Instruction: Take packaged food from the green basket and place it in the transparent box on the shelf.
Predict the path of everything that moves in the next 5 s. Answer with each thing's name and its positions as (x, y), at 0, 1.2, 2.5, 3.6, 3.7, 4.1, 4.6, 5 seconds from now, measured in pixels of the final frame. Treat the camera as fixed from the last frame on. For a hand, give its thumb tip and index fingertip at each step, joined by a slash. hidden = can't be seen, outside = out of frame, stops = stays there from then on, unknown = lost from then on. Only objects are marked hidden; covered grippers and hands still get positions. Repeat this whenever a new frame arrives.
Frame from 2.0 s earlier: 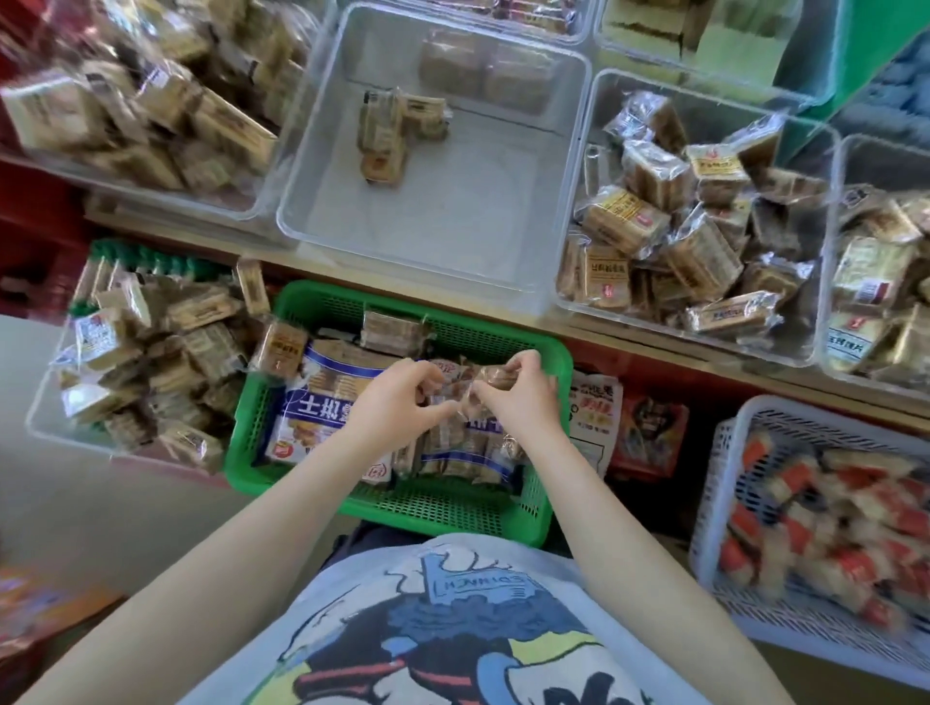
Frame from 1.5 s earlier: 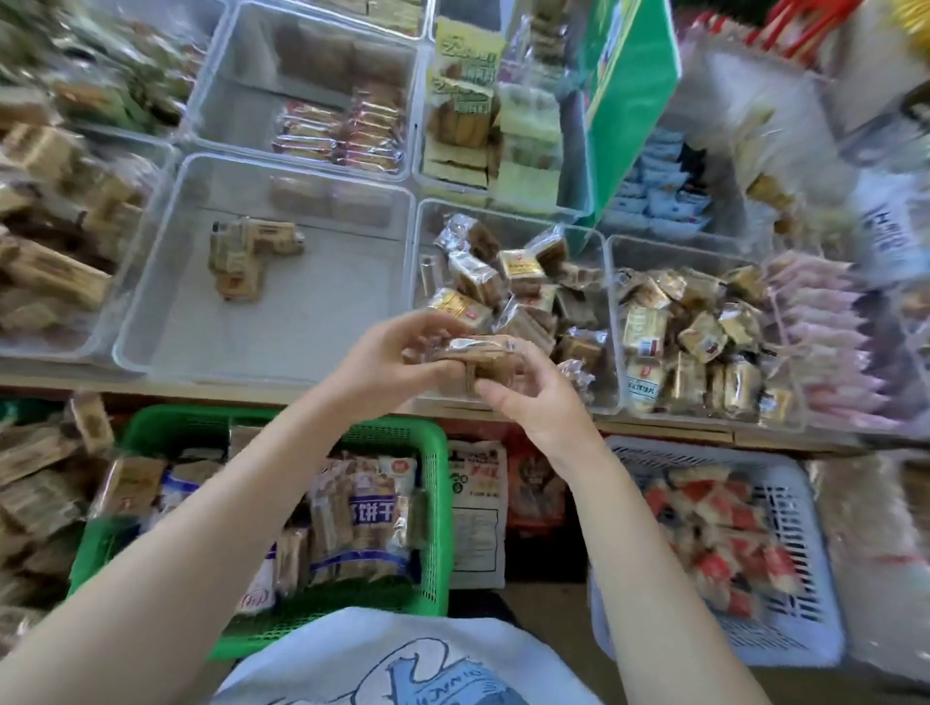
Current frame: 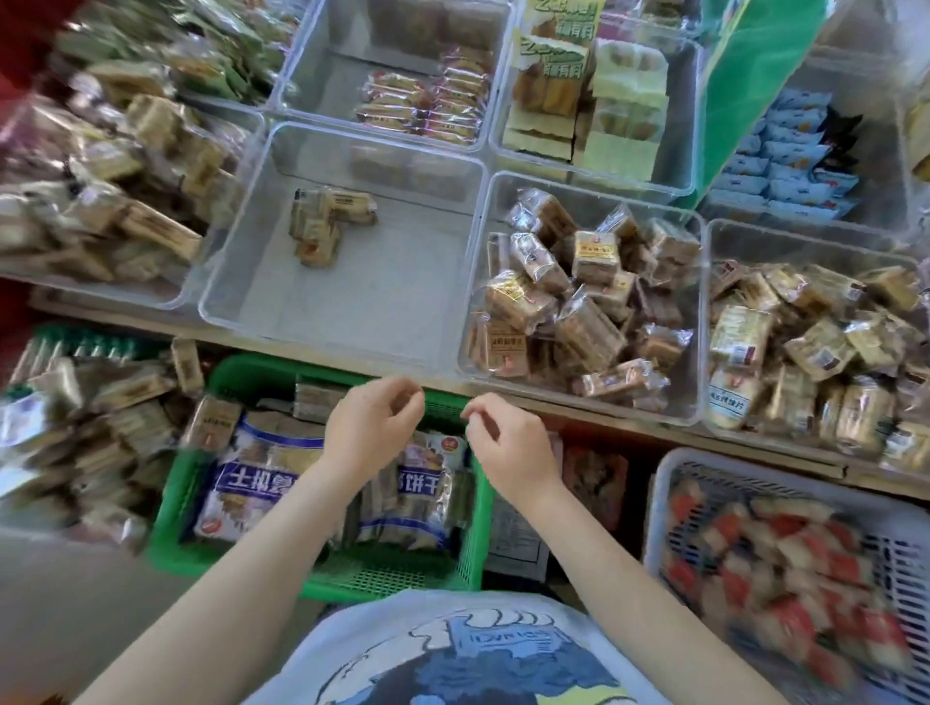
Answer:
clear-wrapped brown cake packet: (381, 491) (555, 357) (557, 373) stops
clear-wrapped brown cake packet: (461, 497) (461, 497) (480, 438) (577, 210) stops
clear-wrapped brown cake packet: (320, 401) (320, 401) (320, 401) (320, 401) (320, 401) (320, 401) (323, 405) (356, 407)
left hand: (418, 391)/(423, 396) (480, 398)/(455, 319) (477, 457)/(478, 400) (529, 310)/(496, 267) (528, 311)/(497, 267) (513, 306)/(494, 264) (346, 403)/(277, 365) (363, 434)/(332, 354)
right hand: (475, 414)/(464, 421) (564, 374)/(574, 343) (515, 429)/(504, 431) (594, 216)/(605, 203) (596, 216)/(602, 202) (539, 285)/(522, 286) (396, 430)/(379, 438) (364, 401)/(377, 389)

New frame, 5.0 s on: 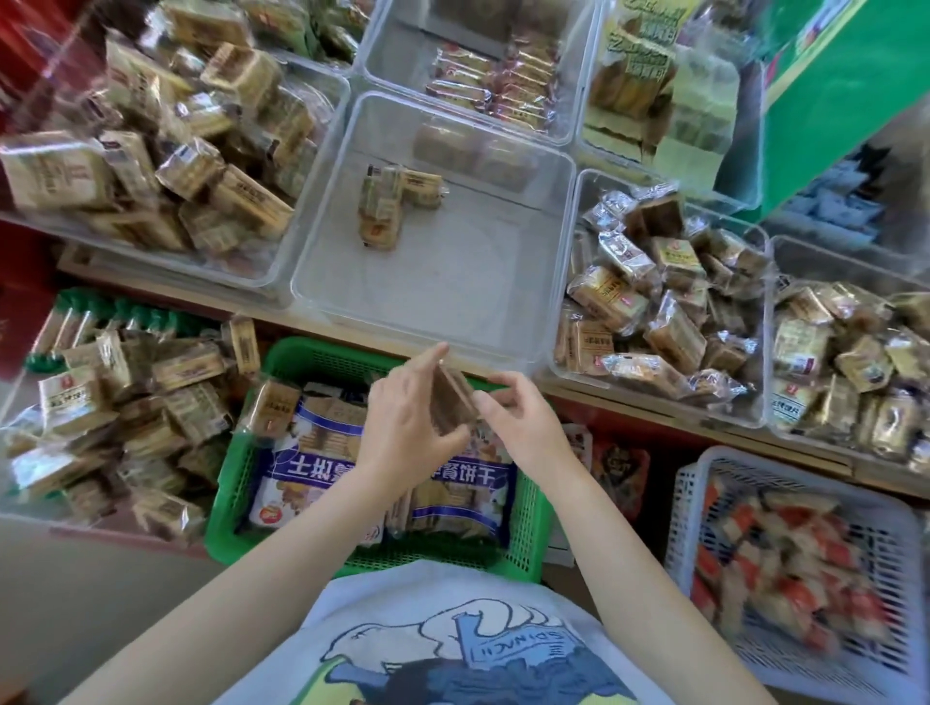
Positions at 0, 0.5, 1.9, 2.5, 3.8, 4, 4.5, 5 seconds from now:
clear-wrapped brown cake packet: (452, 397) (617, 249) (595, 232) stops
clear-wrapped brown cake packet: (398, 513) (398, 513) (424, 469) (759, 359) (725, 313) stops
clear-wrapped brown cake packet: hidden hidden (395, 389) (395, 389) (395, 389) (395, 390) (424, 390) (661, 338)
left hand: (466, 425)/(440, 343) (498, 328)/(483, 338) (426, 479)/(423, 458) (660, 369)/(621, 308) (366, 389)/(355, 380) (369, 375)/(353, 382) (403, 376)/(400, 376) (584, 298)/(570, 276)
right hand: (474, 393)/(479, 380) (620, 264)/(640, 241) (515, 454)/(502, 458) (770, 382)/(791, 357) (479, 416)/(464, 420) (464, 415)/(449, 419) (425, 413)/(445, 367) (637, 335)/(652, 311)

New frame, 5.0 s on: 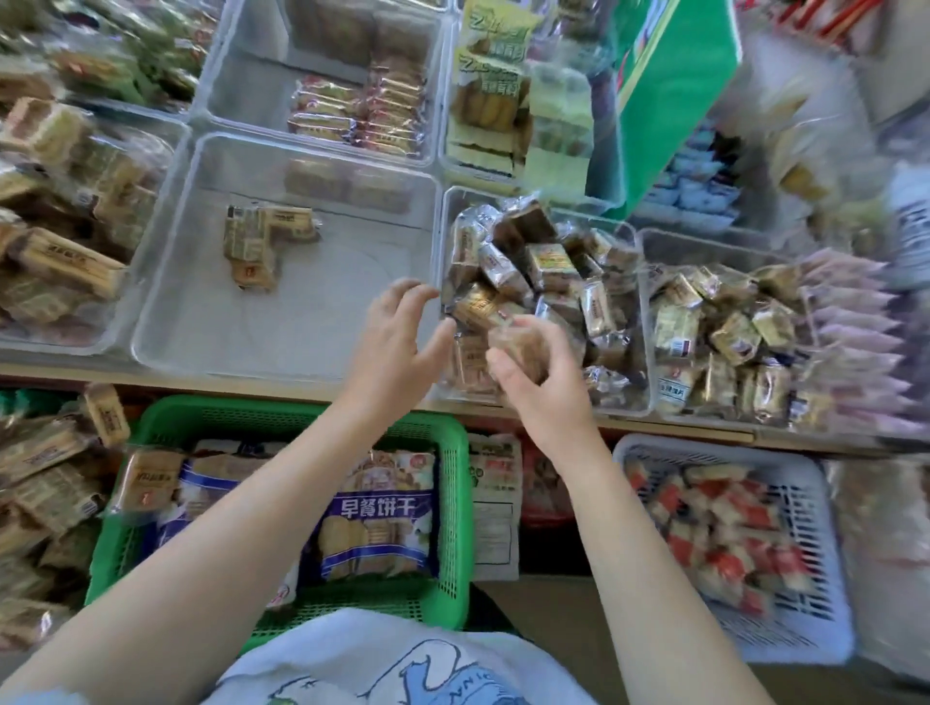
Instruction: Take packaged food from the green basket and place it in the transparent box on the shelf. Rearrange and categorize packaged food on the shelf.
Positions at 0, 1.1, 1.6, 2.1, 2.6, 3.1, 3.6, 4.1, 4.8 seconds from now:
clear-wrapped brown cake packet: (520, 349) (573, 258) hidden hidden hidden hidden hidden hidden hidden
clear-wrapped brown cake packet: (147, 480) (147, 480) (126, 496) (251, 427) (398, 369) (667, 359) (648, 367) (645, 372) hidden
left hand: (447, 319)/(436, 297) (361, 406)/(359, 400) (158, 500)/(177, 432) (277, 465)/(244, 378) (372, 375)/(362, 333) (543, 372)/(535, 351) (529, 381)/(529, 364) (457, 382)/(470, 373) outside
right hand: (491, 351)/(506, 324) (438, 386)/(422, 391) (305, 470)/(294, 482) (253, 424)/(257, 408) (407, 383)/(412, 361) (651, 369)/(680, 363) (633, 380)/(658, 372) (589, 356)/(597, 359) (65, 279)/(91, 237)

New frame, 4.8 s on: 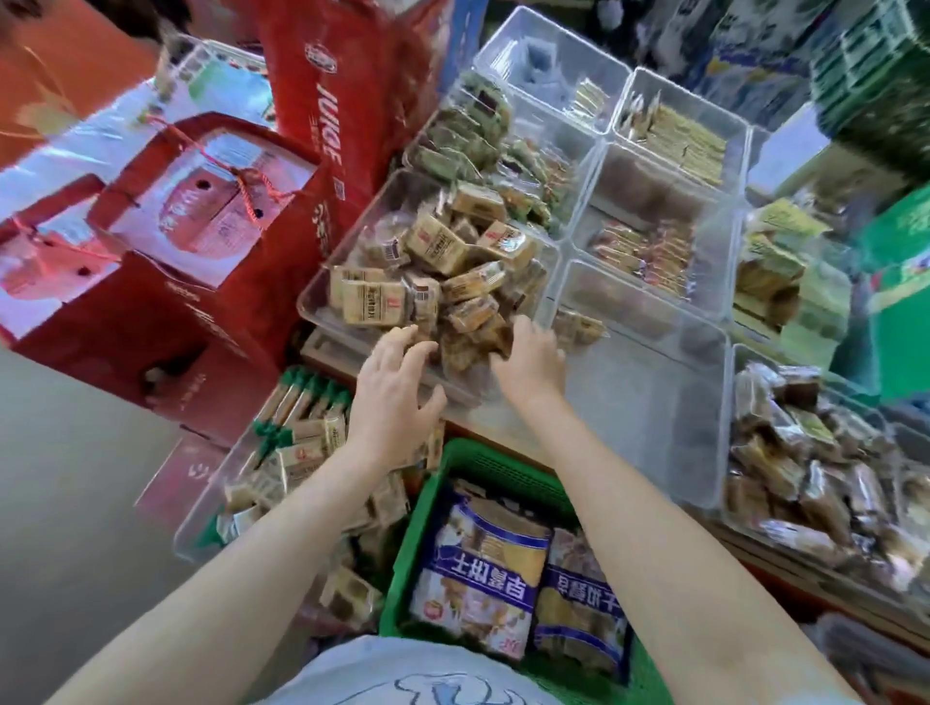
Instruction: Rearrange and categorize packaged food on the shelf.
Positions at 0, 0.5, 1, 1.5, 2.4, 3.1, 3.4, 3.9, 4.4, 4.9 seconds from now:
wrapped golden cake packet: (498, 337) (569, 388) (561, 409) (561, 409) (561, 409) (561, 409) (561, 409) hidden hidden hidden
wrapped golden cake packet: (506, 243) (506, 243) (506, 243) (520, 237) (535, 259) (579, 328) (583, 383) stops
wrapped golden cake packet: (474, 281) (474, 281) (474, 281) (474, 281) (474, 281) (474, 281) (497, 293) (581, 362) (569, 355) (569, 355)
wrapped golden cake packet: hidden hidden hidden hidden hidden hidden hidden hidden (496, 335) (604, 353)
left hand: (437, 385)/(427, 346) (496, 343)/(473, 285) (492, 347)/(473, 284) (491, 347)/(473, 284) (490, 348)/(474, 283) (495, 336)/(474, 282) (507, 302)/(494, 285) (539, 342)/(527, 322) (492, 349)/(488, 307) (459, 329)/(463, 277)
right hand: (494, 349)/(513, 323) (576, 382)/(594, 381) (581, 355)/(578, 351) (519, 253)/(544, 235) (515, 275)/(546, 275) (568, 360)/(570, 363) (590, 386)/(585, 384) (574, 366)/(570, 367) (609, 382)/(611, 367) (585, 364)/(598, 363)

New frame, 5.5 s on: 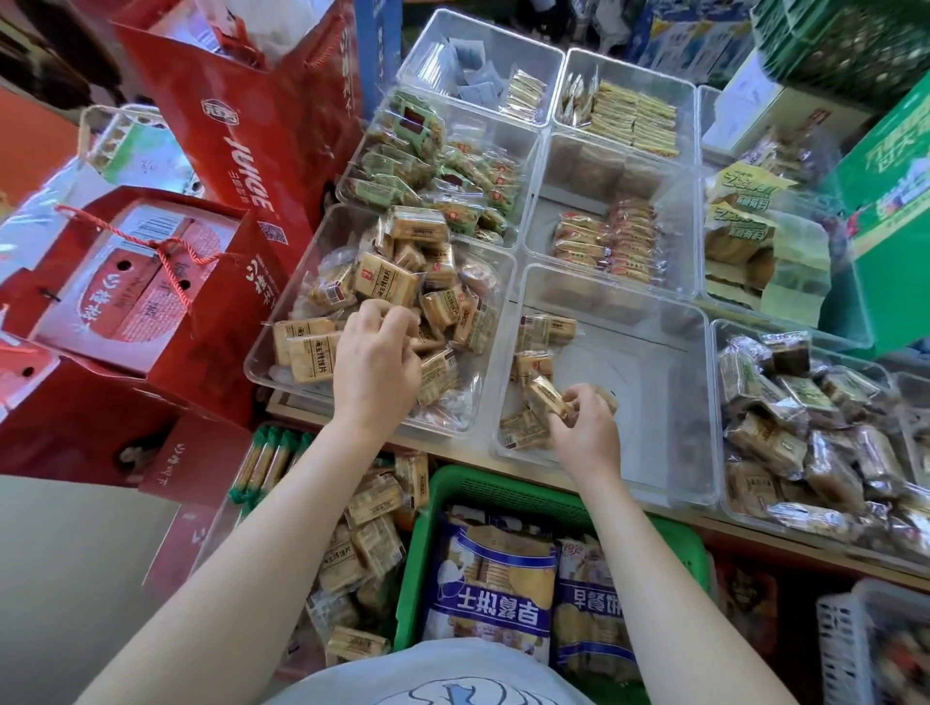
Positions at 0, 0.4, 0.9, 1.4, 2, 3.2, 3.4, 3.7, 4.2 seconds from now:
wrapped golden cake packet: (549, 400) (544, 413) (549, 420) hidden hidden hidden hidden hidden hidden
wrapped golden cake packet: (418, 345) (468, 379) (572, 316) (526, 367) hidden hidden hidden hidden hidden
large golden cake packet with red logo: (315, 356) (315, 356) (315, 356) (366, 360) (526, 377) hidden hidden hidden hidden
wrapped golden cake packet: hidden (362, 383) (362, 383) (362, 383) (362, 383) (519, 379) (581, 337) (560, 367) hidden
left hand: (401, 350)/(408, 334) (453, 383)/(469, 345) (412, 367)/(414, 314) (353, 396)/(348, 334) (472, 408)/(464, 336) (489, 388)/(493, 338) (452, 377)/(434, 339) (441, 378)/(437, 342) (442, 368)/(445, 335)
right hand: (555, 416)/(559, 403) (530, 412)/(528, 400) (564, 326)/(586, 307) (520, 381)/(522, 350) (522, 378)/(531, 356) (498, 389)/(507, 359) (578, 348)/(582, 315) (560, 375)/(561, 346) (520, 352)/(520, 332)

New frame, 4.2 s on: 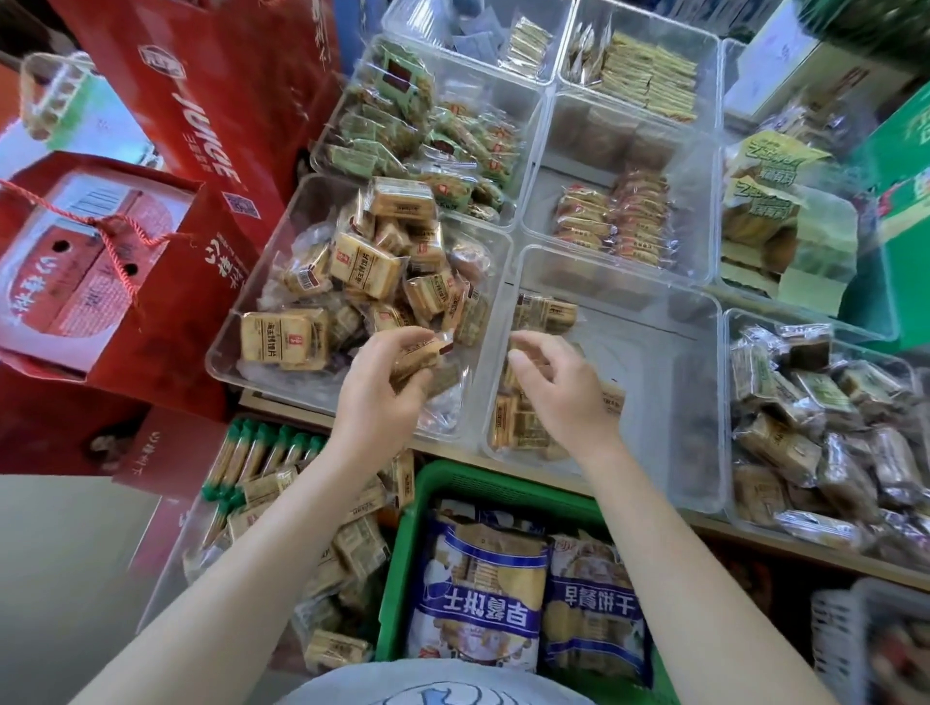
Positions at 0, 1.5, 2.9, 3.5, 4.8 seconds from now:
wrapped golden cake packet: (420, 356) (595, 348) stops
wrapped golden cake packet: (385, 318) (424, 341) hidden hidden hidden
wrapped golden cake packet: hidden hidden (512, 400) (632, 367) (635, 374)
wrapped golden cake packet: (429, 295) (429, 295) (429, 295) (429, 295) (488, 399)
left hand: (425, 370)/(429, 333) (397, 365)/(400, 338) (504, 401)/(488, 356) (515, 406)/(503, 345) (503, 411)/(499, 376)
right hand: (513, 352)/(514, 327) (505, 394)/(511, 355) (531, 425)/(569, 358) (604, 389)/(616, 363) (486, 416)/(509, 356)

